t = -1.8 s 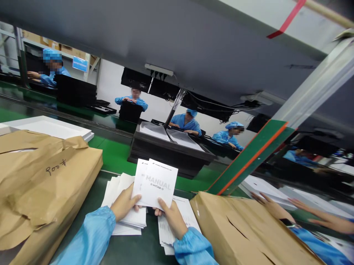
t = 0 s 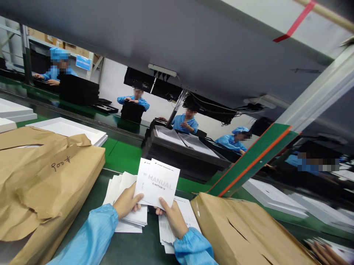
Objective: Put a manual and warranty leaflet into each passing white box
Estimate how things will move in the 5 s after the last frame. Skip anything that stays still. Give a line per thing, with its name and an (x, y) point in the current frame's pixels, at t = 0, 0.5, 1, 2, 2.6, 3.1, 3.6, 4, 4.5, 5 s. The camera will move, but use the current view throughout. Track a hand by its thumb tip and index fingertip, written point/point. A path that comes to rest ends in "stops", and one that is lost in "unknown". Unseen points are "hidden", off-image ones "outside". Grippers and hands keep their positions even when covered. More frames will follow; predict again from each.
white manual booklet: (163, 183) (163, 183) (163, 183) (162, 183) (162, 183) (162, 183) (163, 184) (163, 183) (170, 181) (184, 182)
right hand: (162, 197)/(156, 205) (161, 197)/(156, 206) (160, 196)/(156, 205) (160, 197)/(155, 206) (160, 197)/(155, 205) (160, 198)/(156, 206) (160, 198)/(155, 206) (162, 195)/(159, 199) (169, 194)/(166, 197) (178, 193)/(173, 195)

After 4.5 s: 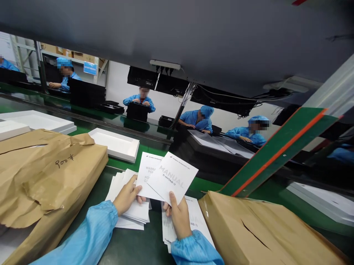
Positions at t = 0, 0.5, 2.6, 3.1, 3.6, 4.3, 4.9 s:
white manual booklet: (173, 178) (186, 180) (178, 176) (170, 181) (160, 151) (129, 138) (148, 152)
white warranty leaflet: (148, 174) (152, 175) hidden (120, 143) stops
right hand: (171, 191)/(168, 195) (180, 191)/(176, 193) (175, 188)/(171, 188) (172, 190)/(169, 189) (169, 162)/(170, 156) (138, 148)/(139, 141) (154, 160)/(156, 161)

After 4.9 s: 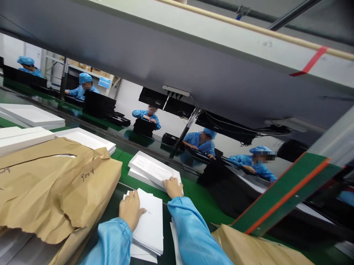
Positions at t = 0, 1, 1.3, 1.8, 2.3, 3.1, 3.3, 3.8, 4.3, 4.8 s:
white manual booklet: (161, 174) (217, 201) stops
white warranty leaflet: (148, 219) (148, 219) (148, 219) (147, 209) (152, 209) (140, 209) (133, 187) (147, 199) (152, 192) (153, 199)
white manual booklet: (220, 262) (220, 262) (220, 262) (220, 262) (220, 262) (220, 262) (220, 262) (211, 262) (215, 239) (179, 217)
left hand: (143, 209)/(137, 197) (149, 218)/(149, 201) (153, 218)/(153, 208) (152, 218)/(154, 205) (154, 207)/(152, 205) (141, 198)/(140, 200) (127, 180)/(128, 179) (139, 193)/(137, 194) (147, 198)/(147, 189) (157, 208)/(153, 190)
right hand: (164, 181)/(165, 183) (159, 238)/(158, 218) (164, 235)/(168, 213) (156, 250)/(158, 219) (153, 252)/(145, 226) (146, 256)/(149, 235) (147, 256)/(149, 236) outside (227, 257)/(215, 242) (154, 232)/(152, 213)

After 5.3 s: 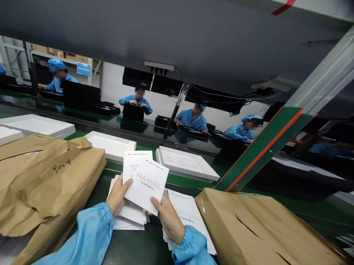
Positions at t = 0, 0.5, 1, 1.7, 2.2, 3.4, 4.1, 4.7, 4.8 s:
white warranty leaflet: (133, 171) (135, 170) (135, 172) (135, 173) (135, 172) hidden (117, 150) stops
white manual booklet: (147, 185) (149, 180) (154, 177) (153, 178) (153, 179) (163, 176) (155, 162) (147, 156) (147, 156)
left hand: (132, 178)/(131, 167) (137, 182)/(137, 177) (137, 186)/(136, 177) stops
right hand: (153, 194)/(147, 188) (154, 193)/(151, 194) (160, 189)/(157, 192) (159, 191)/(156, 192) (159, 192)/(156, 194) (165, 188)/(163, 189) (164, 168)/(164, 166) (159, 167)/(158, 165) (155, 179)/(154, 176)

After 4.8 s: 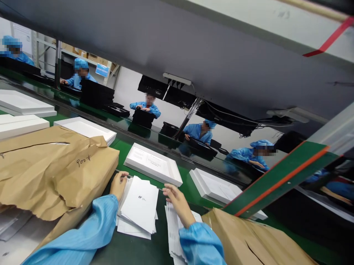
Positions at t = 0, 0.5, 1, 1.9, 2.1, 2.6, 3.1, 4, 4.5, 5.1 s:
white warranty leaflet: (141, 203) (142, 204) (155, 189) (150, 188) (151, 189) (152, 195) (151, 185) stops
white manual booklet: (191, 223) (191, 223) (191, 223) (193, 231) (193, 233) (162, 190) (165, 189) (172, 190) (168, 192) (167, 192)
left hand: (127, 177)/(128, 175) (128, 177)/(130, 177) (160, 204)/(159, 203) (144, 186)/(145, 181) (144, 187)/(146, 181) (148, 191)/(150, 184) (152, 190)/(150, 182) (153, 196)/(152, 189) stops
right hand: (167, 190)/(164, 186) (157, 227)/(152, 217) (155, 233)/(146, 222) (189, 251)/(185, 248) (195, 245)/(192, 253) (174, 214)/(167, 205) (173, 203)/(178, 191) (174, 203)/(168, 200) (168, 203)/(164, 203) (169, 203)/(165, 201)

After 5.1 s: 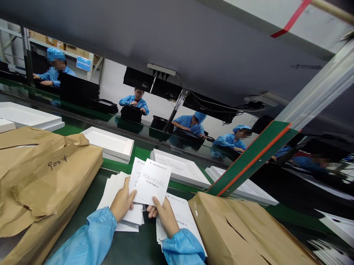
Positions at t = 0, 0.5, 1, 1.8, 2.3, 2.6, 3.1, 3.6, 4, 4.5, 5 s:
white warranty leaflet: (137, 178) (137, 178) (137, 178) (137, 178) (138, 178) (141, 177) (121, 150) (121, 146) stops
white manual booklet: (153, 183) (153, 183) (153, 183) (153, 183) (153, 183) (159, 181) (164, 183) (161, 183) (153, 168) (145, 154) (146, 155)
left hand: (137, 189)/(135, 181) (136, 190)/(135, 180) (136, 189)/(135, 180) (136, 189)/(135, 180) (136, 188)/(135, 179) (136, 187)/(136, 184) (120, 150)/(121, 152) (112, 153)/(107, 146) (111, 172)/(113, 169) stops
right hand: (154, 194)/(152, 192) (154, 194)/(152, 192) (154, 194)/(152, 192) (154, 194)/(151, 193) (155, 193)/(152, 193) (158, 193)/(154, 195) (161, 192)/(156, 197) (158, 192)/(155, 194) (157, 176)/(160, 173) (156, 157)/(153, 158) (153, 179)/(151, 176)

